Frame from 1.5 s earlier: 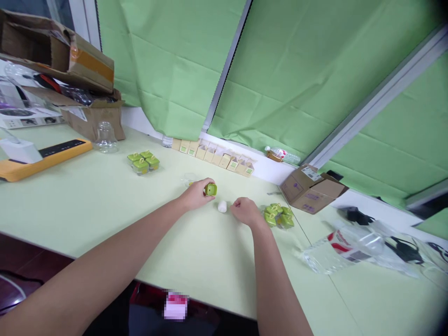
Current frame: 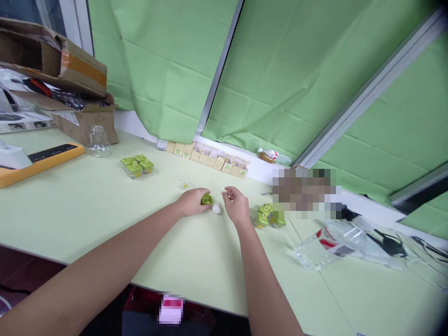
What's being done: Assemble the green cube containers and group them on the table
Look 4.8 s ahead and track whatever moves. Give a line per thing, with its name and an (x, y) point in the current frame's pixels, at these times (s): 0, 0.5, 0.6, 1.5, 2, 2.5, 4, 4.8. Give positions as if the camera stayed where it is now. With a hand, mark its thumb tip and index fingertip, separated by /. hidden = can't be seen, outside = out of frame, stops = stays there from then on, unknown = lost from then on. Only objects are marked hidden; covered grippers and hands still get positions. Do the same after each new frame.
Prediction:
green cube container: (206, 199) (210, 194) (211, 194) (209, 196) (211, 195) (216, 195) (216, 187) (208, 189)
small white cylindrical piece: (216, 208) (216, 208) (216, 208) (216, 208) (216, 208) (216, 208) (216, 208) (215, 190)
left hand: (209, 206)/(211, 193) (210, 200)/(217, 191) (209, 200)/(218, 192) (209, 198)/(219, 192) (210, 198)/(220, 191) (214, 200)/(224, 191) (218, 195)/(219, 180) (208, 192)/(215, 184)
right hand: (224, 192)/(224, 190) (216, 195)/(213, 196) (215, 196)/(212, 197) (214, 194)/(209, 197) (216, 192)/(217, 192) (215, 192)/(213, 191) (223, 188)/(221, 191) (214, 189)/(219, 187)

